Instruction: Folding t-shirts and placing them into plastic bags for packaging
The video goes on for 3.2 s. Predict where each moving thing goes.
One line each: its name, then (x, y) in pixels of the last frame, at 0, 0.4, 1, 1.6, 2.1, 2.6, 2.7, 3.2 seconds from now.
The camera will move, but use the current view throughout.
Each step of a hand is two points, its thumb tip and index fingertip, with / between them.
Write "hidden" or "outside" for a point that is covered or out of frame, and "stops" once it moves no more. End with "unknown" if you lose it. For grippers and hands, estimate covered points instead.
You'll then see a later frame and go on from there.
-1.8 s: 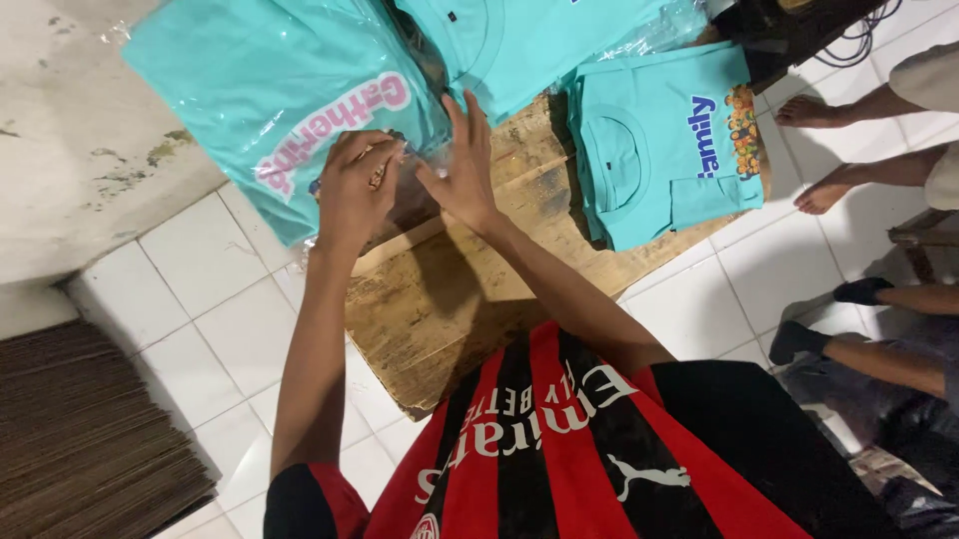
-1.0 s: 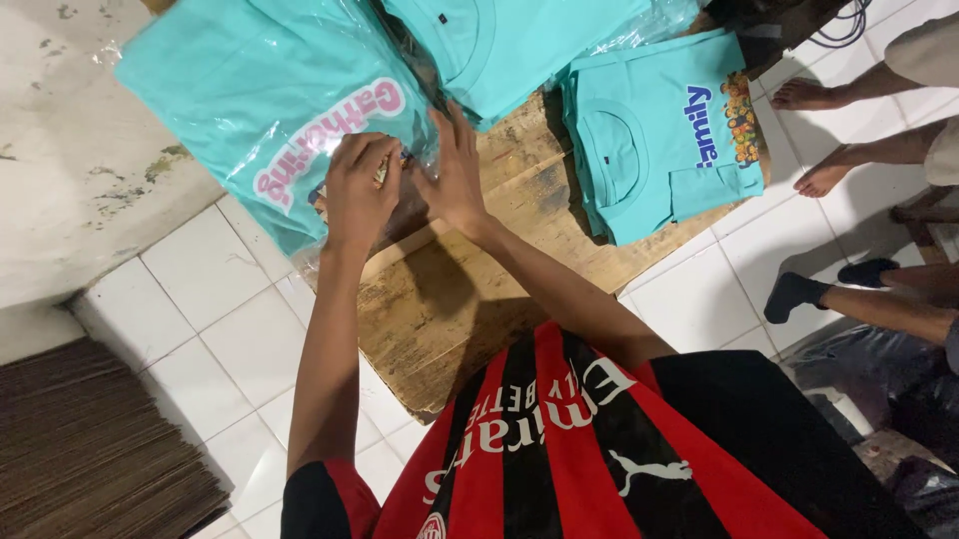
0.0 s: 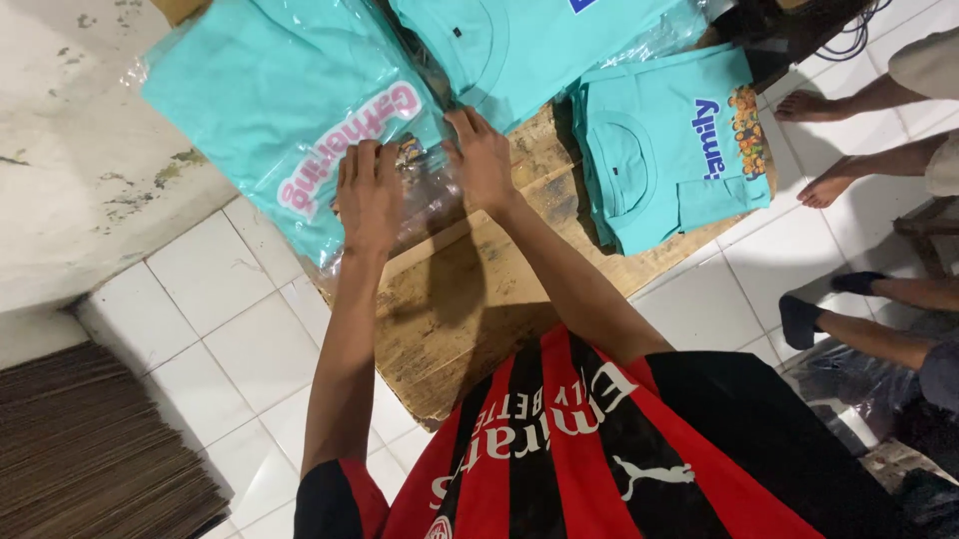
left hand: (385, 162)/(395, 152) (412, 195)/(387, 157) (345, 204)/(295, 167) (338, 93)/(287, 45) unknown
right hand: (444, 144)/(443, 118) (464, 145)/(449, 113) (294, 57)/outside (431, 181)/(422, 176) (652, 300)/(651, 298) (690, 234)/(683, 190) (719, 183)/(724, 153) (731, 137)/(742, 124)

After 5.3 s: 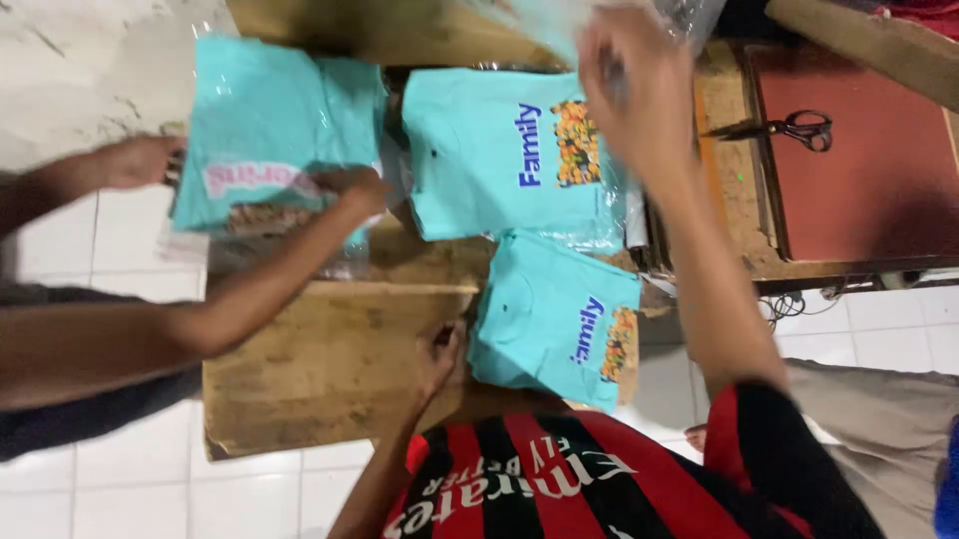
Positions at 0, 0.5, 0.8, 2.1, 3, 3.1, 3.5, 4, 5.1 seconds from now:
clear plastic bag: (562, 27) (569, 357) (551, 361) (406, 347) (222, 276) (312, 262) (364, 274) (386, 316) (429, 321)
left hand: (460, 326)/(463, 332) (543, 357)/(532, 342) (548, 370)/(537, 359) (324, 326)/(327, 326) outside/(10, 240) (177, 280)/(187, 279) (312, 319)/(312, 317) (330, 329)/(332, 324) (576, 383)/(570, 389)
right hand: (597, 103)/(587, 110) (692, 331)/(665, 326) (582, 353)/(564, 354) (502, 318)/(515, 311) unknown

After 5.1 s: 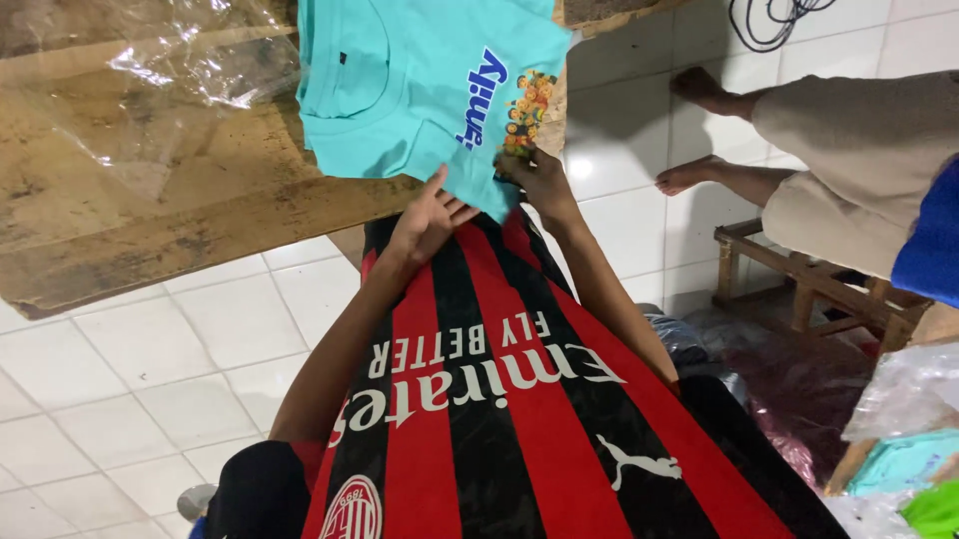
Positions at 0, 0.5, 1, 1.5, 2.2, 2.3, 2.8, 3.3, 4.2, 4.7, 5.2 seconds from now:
turquoise Family t-shirt: (435, 93) (410, 96) (430, 132) (436, 139) (429, 96) (427, 98) (381, 104) (386, 86) (238, 188) (161, 159) (22, 158)
clear plastic bag: (172, 82) (172, 82) (172, 82) (172, 82) (172, 82) (172, 82) (172, 82) (172, 82) outside outside outside
left hand: (449, 167)/(461, 171) (450, 174)/(445, 165) (421, 206)/(426, 187) (416, 219)/(393, 181) (379, 163)/(342, 126) (378, 160)/(341, 127) (362, 140)/(395, 129) (291, 152)/(281, 105) (12, 66)/(29, 57) outside outside
right hand: (494, 151)/(503, 153) (455, 32)/outside (474, 110)/(504, 57) (503, 112)/(504, 72) (498, 101)/(508, 75) (493, 108)/(510, 78) (399, 139)/(440, 79) (443, 130)/(445, 77) (242, 249)/(301, 170) (174, 183)/(149, 129) (46, 206)/(31, 140)

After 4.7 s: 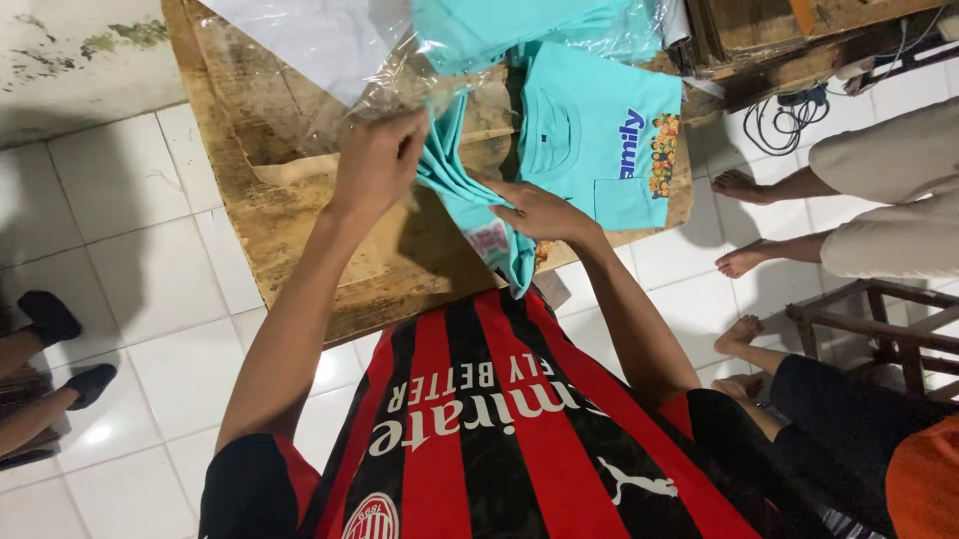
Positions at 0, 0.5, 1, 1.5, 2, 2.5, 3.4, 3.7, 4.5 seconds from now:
turquoise Family t-shirt: (472, 195) (439, 175) (404, 170) (375, 161) (362, 178) (351, 166) (334, 155) (347, 169) (324, 168)
clear plastic bag: (382, 97) (356, 92) (327, 129) (332, 138) (331, 160) (326, 154) (321, 169) (330, 174) (308, 174)
left hand: (422, 130)/(435, 119) (371, 196)/(332, 172) (371, 197)/(373, 184) (403, 209)/(395, 205) (388, 183)/(369, 201) (410, 189)/(404, 216) (354, 207)/(367, 230) (331, 212)/(344, 222) (416, 230)/(411, 221)
right hand: (492, 205)/(473, 173) (467, 197)/(451, 162) (443, 180)/(427, 143) (400, 178)/(390, 136) (413, 188)/(379, 164) (397, 172)/(371, 137) (389, 183)/(379, 128) (381, 231)/(370, 219) (345, 162)/(350, 112)

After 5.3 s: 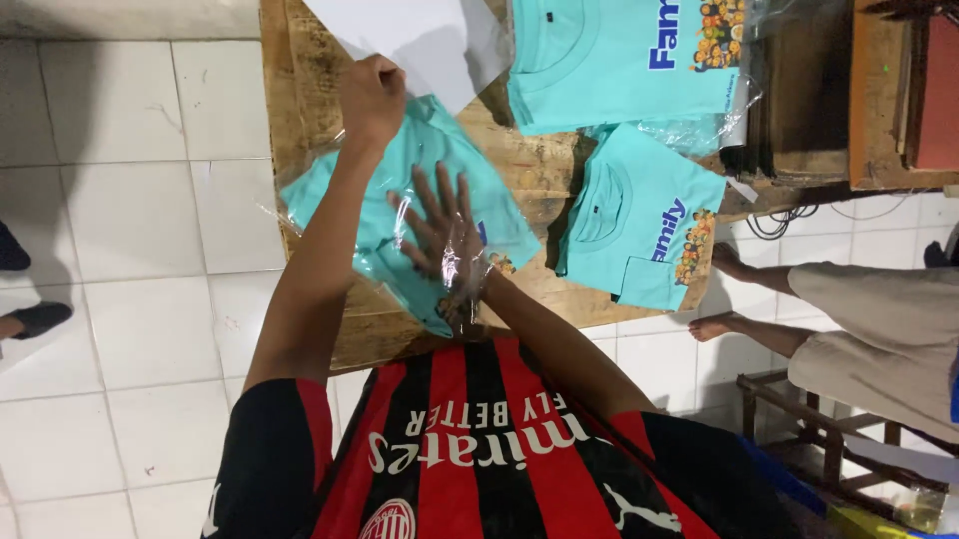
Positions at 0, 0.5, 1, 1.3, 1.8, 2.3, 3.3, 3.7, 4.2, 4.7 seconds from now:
turquoise Family t-shirt: (412, 210) (409, 209) (433, 211) (642, 223) (702, 190) (410, 230) (446, 284) (430, 154) (397, 103) (399, 87)
clear plastic bag: (408, 210) (406, 209) (429, 220) (636, 231) (695, 196) (409, 241) (439, 297) (430, 165) (403, 115) (401, 100)
left hand: (402, 68)/(398, 77) (387, 87)/(382, 76) (355, 251)/(358, 253) (563, 206)/(557, 204) (656, 185)/(628, 166) (347, 302)/(323, 289) (305, 356)/(341, 315) (210, 159)/(292, 157) (313, 203)/(293, 180) (324, 69)/(308, 51)
right hand: (391, 243)/(388, 195) (408, 183)/(416, 138) (455, 324)/(432, 302) (555, 320)/(546, 296) (678, 260)/(718, 245) (509, 235)/(511, 229) (572, 272)/(554, 243) (619, 148)/(603, 139) (528, 255)/(524, 241) (486, 169)/(491, 167)

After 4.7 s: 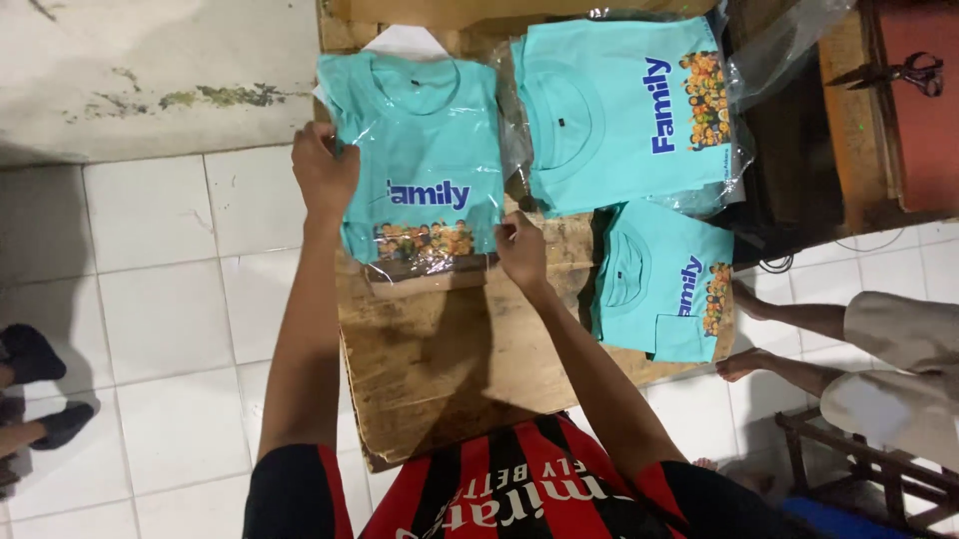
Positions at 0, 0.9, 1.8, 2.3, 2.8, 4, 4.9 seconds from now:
turquoise Family t-shirt: (417, 157) (406, 135) stops
clear plastic bag: (420, 168) (409, 152) stops
clear plastic bag: hidden hidden hidden hidden outside (769, 96) (790, 252)
left hand: (347, 149)/(333, 135) (505, 291)/(499, 261) (533, 273)/(513, 241) (524, 268)/(506, 238) (521, 276)/(504, 239) (756, 201)/(755, 188) (755, 288)/(749, 289)
right hand: (500, 221)/(504, 219) (684, 296)/(722, 272) outside outside outside (914, 91)/(842, 109) (861, 204)/(841, 212)

